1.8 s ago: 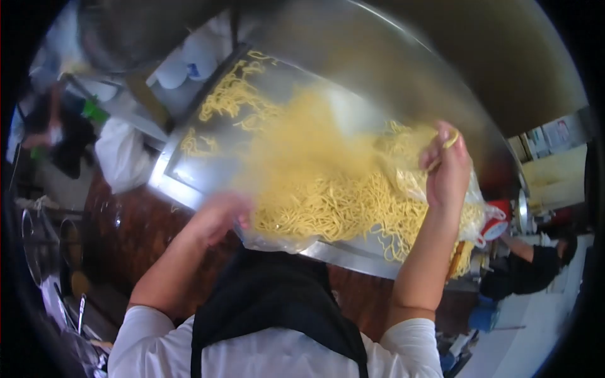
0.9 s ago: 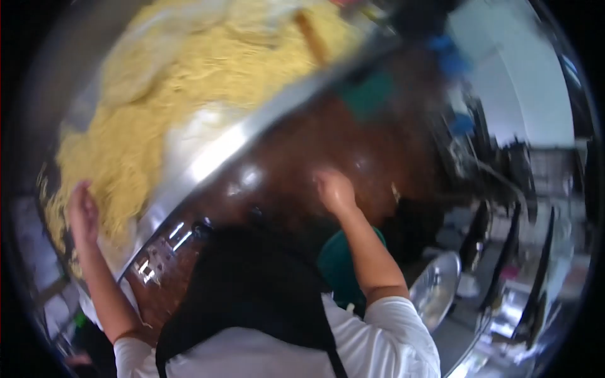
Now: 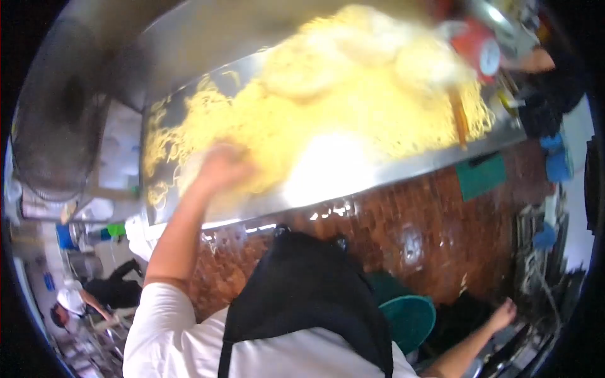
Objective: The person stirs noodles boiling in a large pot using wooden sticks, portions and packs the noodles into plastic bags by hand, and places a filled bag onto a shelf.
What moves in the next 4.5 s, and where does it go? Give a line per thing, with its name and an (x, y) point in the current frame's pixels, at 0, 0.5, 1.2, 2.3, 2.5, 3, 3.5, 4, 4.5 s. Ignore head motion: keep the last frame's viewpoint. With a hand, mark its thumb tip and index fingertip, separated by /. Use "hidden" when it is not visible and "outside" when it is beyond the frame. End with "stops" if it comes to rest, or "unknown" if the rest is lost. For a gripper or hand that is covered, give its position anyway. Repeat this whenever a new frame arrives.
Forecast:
clear plastic bag of noodles: (217, 191) (198, 195) (203, 198) (143, 202) (165, 196) (181, 197) (188, 206) (181, 211) (166, 211)
left hand: (247, 163)/(235, 143) (221, 147)/(224, 126) (170, 202)/(171, 198) (136, 158)/(138, 139) (214, 184)/(215, 168) (175, 169)/(179, 146) (162, 208)/(165, 203) (156, 223)/(157, 225) (144, 222)/(146, 218)
right hand: (504, 296)/(509, 296) (302, 159)/(302, 130) (275, 42)/(272, 42) (152, 222)/(147, 216) (171, 225)/(167, 220) (195, 147)/(185, 140) (230, 58)/(220, 55) (189, 149)/(180, 132) (179, 184)/(193, 176)

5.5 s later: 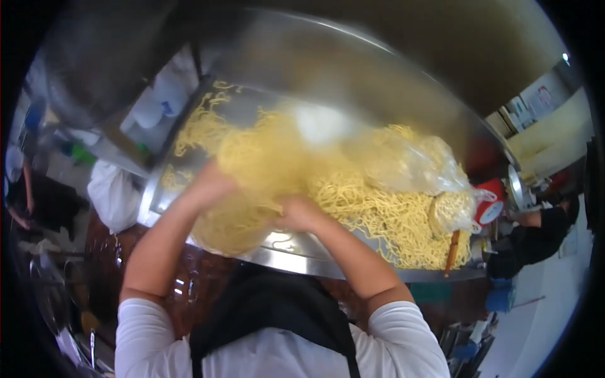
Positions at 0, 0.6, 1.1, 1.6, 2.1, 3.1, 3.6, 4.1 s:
clear plastic bag of noodles: (234, 225) (218, 229) (202, 223) (209, 224) (216, 221) (214, 227) (255, 236) (435, 253)
left hand: (249, 185)/(251, 160) (188, 218)/(187, 212) (162, 191)/(171, 188) (203, 180)/(222, 174) (205, 187)/(189, 192) (126, 216)/(164, 193) (214, 245)/(218, 246) (498, 179)/(474, 156)
right hand: (278, 208)/(275, 195) (350, 157)/(347, 146) (228, 192)/(230, 175) (241, 212)/(251, 207) (282, 173)/(297, 185) (256, 224)/(264, 214) (345, 282)/(345, 272) (385, 264)/(371, 245)

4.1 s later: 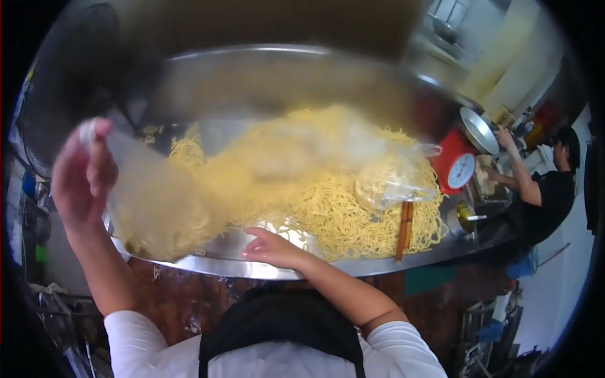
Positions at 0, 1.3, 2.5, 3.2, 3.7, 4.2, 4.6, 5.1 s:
clear plastic bag of noodles: (161, 213) (501, 118) (486, 131) (497, 129) (477, 128) stops
handful of yellow noodles: hidden hidden hidden (507, 87) (505, 74) (370, 24) (146, 62) (129, 127)
left hand: (77, 133)/(109, 119) (541, 81)/(532, 84) (481, 103)/(478, 106) (509, 102)/(506, 95) (505, 55)/(502, 60) unknown
right hand: (245, 252)/(247, 236) (508, 124)/(496, 120) (485, 119)/(484, 115) (507, 85)/(506, 85) (488, 114)/(488, 111) unknown

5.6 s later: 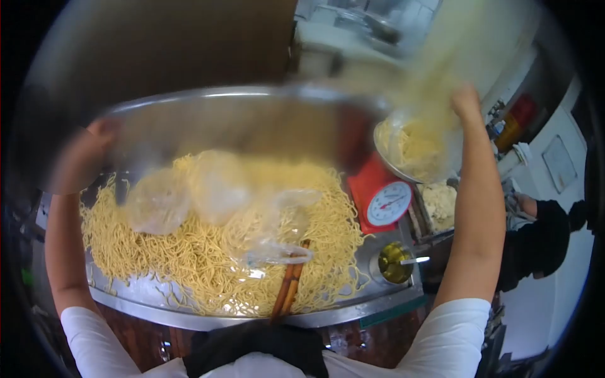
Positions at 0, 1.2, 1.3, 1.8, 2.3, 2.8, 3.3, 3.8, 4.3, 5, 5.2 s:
clear plastic bag of noodles: (416, 146) (404, 144) (403, 143) (404, 146) (417, 145) (418, 154) (415, 150) (407, 146) (414, 129) (150, 303) (147, 305)
small bunch of yellow noodles: hidden (250, 14) (174, 3) (52, 168) hidden hidden hidden hidden hidden hidden hidden
left hand: (118, 132)/(118, 123) outside outside (60, 164)/(59, 159) (112, 193)/(111, 194) (137, 197)/(136, 190) (141, 223)/(139, 212) (236, 230)/(238, 202) (242, 265)/(223, 193) (152, 288)/(152, 282) (145, 292)/(148, 287)
right hand: (451, 81)/(454, 81) (425, 124)/(425, 120) (426, 123)/(427, 120) (434, 124)/(433, 120) (455, 116)/(464, 115) (418, 148)/(433, 139) (431, 130)/(438, 127) (440, 126)/(444, 127) (456, 49)/(452, 41) (165, 308)/(163, 272) (167, 311)/(162, 289)

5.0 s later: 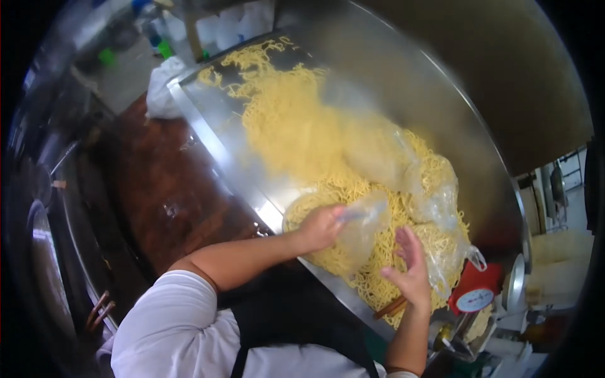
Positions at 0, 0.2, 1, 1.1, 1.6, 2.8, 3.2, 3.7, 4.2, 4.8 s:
clear plastic bag of noodles: (326, 234) (320, 234) (325, 239) (323, 240) (311, 225) (313, 225) (315, 230) (314, 228) (311, 221) (313, 218)
left hand: (349, 227)/(355, 222) (353, 231)/(357, 228) (350, 205)/(353, 195) (351, 223)/(354, 206) (332, 221)/(338, 212) (331, 223)/(334, 206) (328, 225)/(327, 220) (324, 218)/(338, 209) (326, 223)/(321, 222) (331, 227)/(327, 228)
right hand: (375, 266)/(396, 235) (334, 253)/(349, 232) (354, 203)/(344, 202) (361, 198)/(350, 202) (341, 238)/(345, 225) (334, 233)/(338, 231) (331, 238)/(334, 241) (336, 208)/(332, 204) (330, 219)/(337, 204) (339, 219)/(337, 211)

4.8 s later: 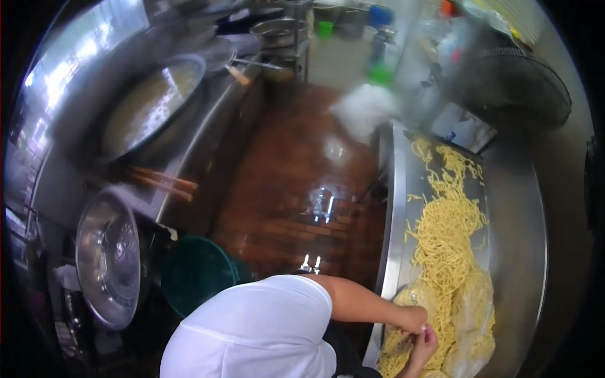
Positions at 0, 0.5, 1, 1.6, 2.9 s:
clear plastic bag of noodles: (411, 314) (413, 311) (411, 317) (353, 318) (44, 298)
left hand: (420, 330)/(416, 328) (415, 327)/(421, 323) (421, 336)/(420, 334) (383, 341)/(371, 336) unknown
right hand: (421, 328)/(424, 322) (426, 332)/(430, 323) (423, 340)/(425, 338) (410, 306)/(407, 301) (209, 282)/(213, 279)

